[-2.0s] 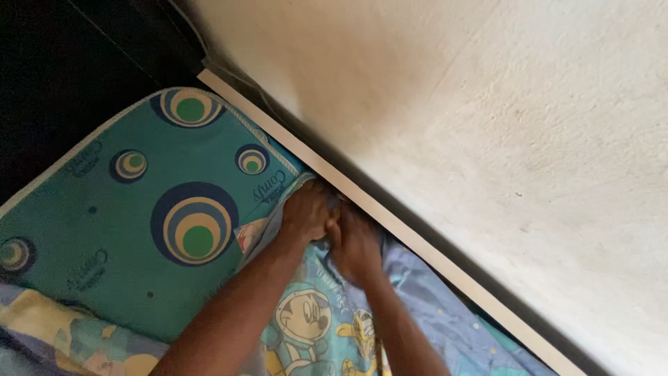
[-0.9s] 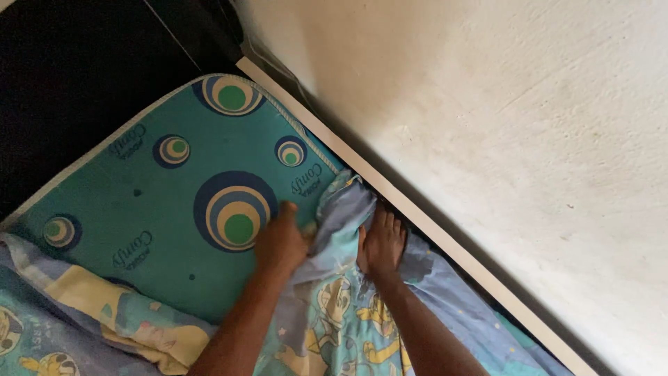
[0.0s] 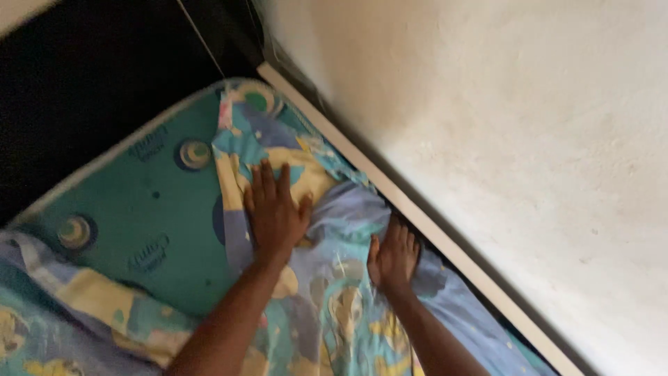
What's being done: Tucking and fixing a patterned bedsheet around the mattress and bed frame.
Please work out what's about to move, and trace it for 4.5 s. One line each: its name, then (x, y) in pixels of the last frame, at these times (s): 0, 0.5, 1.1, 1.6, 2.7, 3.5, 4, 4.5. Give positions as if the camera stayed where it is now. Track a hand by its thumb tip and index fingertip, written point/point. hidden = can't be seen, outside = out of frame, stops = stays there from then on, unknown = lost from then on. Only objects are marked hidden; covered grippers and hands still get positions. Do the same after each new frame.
blue cartoon-patterned bedsheet: (318, 282) (313, 263) (300, 231) (294, 187) (311, 210) (312, 210) (290, 200) (298, 213)
left hand: (306, 195)/(282, 163) (305, 187)/(280, 159) (298, 161)/(277, 128) (293, 117)/(260, 86) (331, 144)/(325, 133) (315, 137)/(320, 119) (292, 112)/(277, 82) (290, 99)/(280, 98)
right hand: (373, 236)/(398, 210) (370, 167)/(378, 155) (332, 158)/(356, 130) (339, 154)/(358, 137) (348, 144)/(364, 143) (347, 152)/(361, 144) (340, 148)/(360, 141) (339, 146)/(359, 141)

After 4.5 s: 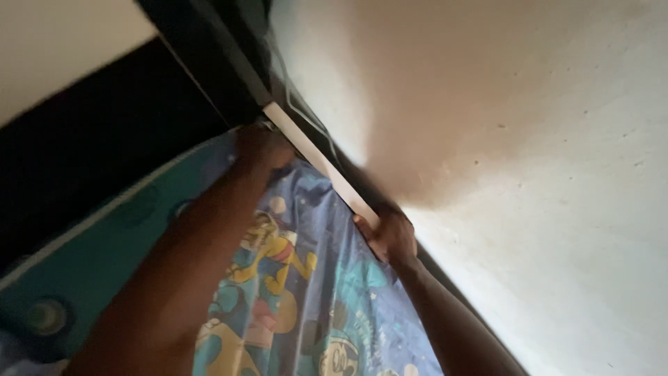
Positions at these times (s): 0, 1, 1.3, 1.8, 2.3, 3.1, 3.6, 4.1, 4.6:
blue cartoon-patterned bedsheet: (303, 277) (294, 290) (291, 278) (292, 269) (298, 281) (280, 266) (263, 272) (273, 282) (276, 287)
left hand: (299, 144)/(286, 139) (301, 195)/(295, 172) (297, 162)/(288, 149) (293, 149)/(279, 148) (296, 164)/(282, 144) (306, 161)/(288, 140) (310, 162)/(282, 137) (317, 165)/(285, 141) (297, 180)/(279, 154)

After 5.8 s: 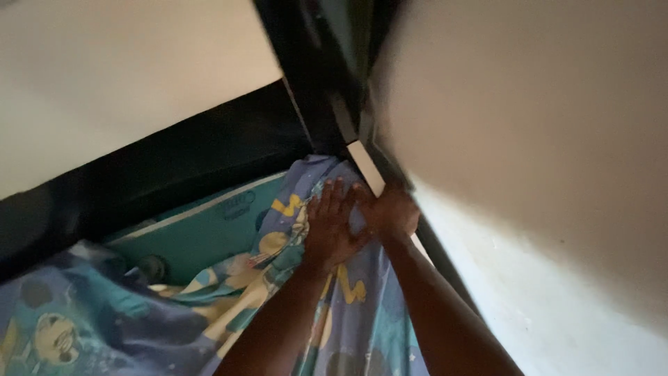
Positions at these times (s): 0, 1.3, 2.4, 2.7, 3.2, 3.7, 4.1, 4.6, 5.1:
blue cartoon-patterned bedsheet: (261, 292) (219, 299) (231, 301) (234, 288) (231, 287) (221, 284) (212, 287) (178, 308) (160, 321)
left hand: (376, 229)/(353, 183) (230, 232)/(199, 209) (250, 248)/(249, 193) (254, 222)/(259, 194) (259, 203)/(249, 170) (257, 203)/(253, 174) (254, 200)/(254, 180) (162, 254)/(150, 237) (140, 249)/(123, 222)
right hand: (353, 182)/(387, 185) (354, 186)/(387, 189) (278, 195)/(287, 179) (274, 183)/(286, 175) (268, 192)/(289, 146) (247, 189)/(269, 172) (249, 190)/(268, 176) stops

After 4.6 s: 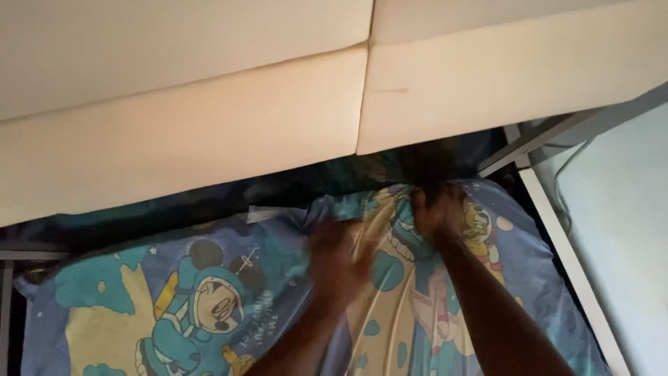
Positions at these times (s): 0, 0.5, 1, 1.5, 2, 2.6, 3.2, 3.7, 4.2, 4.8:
blue cartoon-patterned bedsheet: (350, 298) (316, 306) (318, 298) (317, 299) (315, 293) (315, 301) (314, 306) (322, 298) (330, 294) (338, 300)
left hand: (373, 242)/(362, 223) (317, 231)/(291, 199) (310, 201)/(301, 190) (312, 192)/(301, 188) (314, 186)/(302, 188) (304, 220)/(294, 207) (323, 226)/(314, 206) (322, 212)/(321, 201) (327, 199)/(323, 181) (334, 204)/(329, 184)
right hand: (418, 192)/(429, 185) (413, 191)/(428, 184) (354, 228)/(366, 204) (326, 207)/(338, 194) (323, 202)/(337, 178) (321, 212)/(334, 187) (321, 210)/(338, 186) (378, 204)/(393, 191) (377, 183)/(390, 176) (376, 218)/(397, 192)

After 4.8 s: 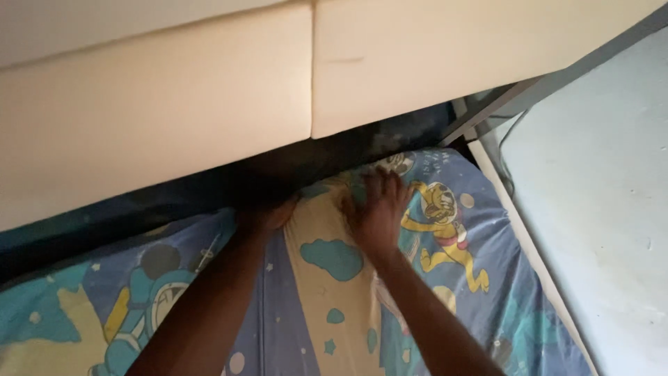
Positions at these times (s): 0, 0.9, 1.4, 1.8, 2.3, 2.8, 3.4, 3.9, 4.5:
blue cartoon-patterned bedsheet: (313, 287) (263, 312) (249, 315) (251, 318) (262, 318) (259, 328) (253, 329) (238, 336) (183, 351)
left hand: (299, 192)/(292, 172) (218, 238)/(194, 228) (154, 251)/(134, 226) (162, 260)/(123, 236) (172, 251)/(156, 267) (174, 250)/(158, 256) (165, 240)/(152, 242) (164, 239)/(144, 233) (93, 272)/(78, 250)
right hand: (343, 200)/(361, 172) (320, 207)/(337, 176) (317, 206)/(334, 175) (319, 204)/(340, 176) (313, 196)/(330, 169) (199, 226)/(217, 209) (204, 223)/(226, 213) (172, 254)/(188, 223) (159, 250)/(177, 228)

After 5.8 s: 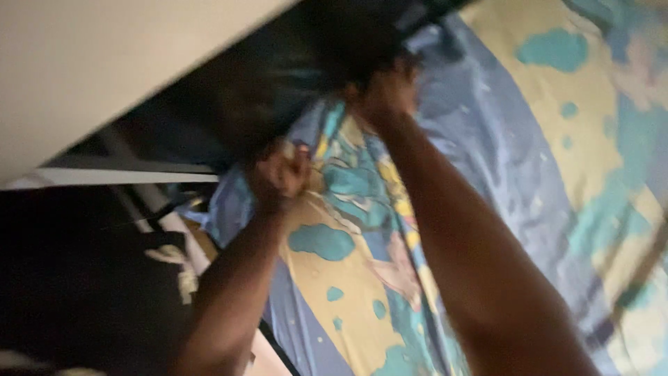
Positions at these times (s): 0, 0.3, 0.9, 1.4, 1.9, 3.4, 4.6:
blue cartoon-patterned bedsheet: (459, 198) (471, 196) (499, 202) (486, 226) (468, 225) (458, 289) (466, 314)
left hand: (305, 146)/(288, 153) (307, 149)/(288, 149) (296, 156)/(276, 154) (300, 144)/(282, 156) (302, 147)/(280, 150) (226, 251)/(205, 229) (227, 204)/(212, 201)
right hand: (348, 87)/(368, 71) (341, 79)/(354, 51) (334, 159)/(357, 105) (335, 161)/(360, 104) (335, 160)/(361, 104) outside/(280, 359) (248, 362)/(274, 321)

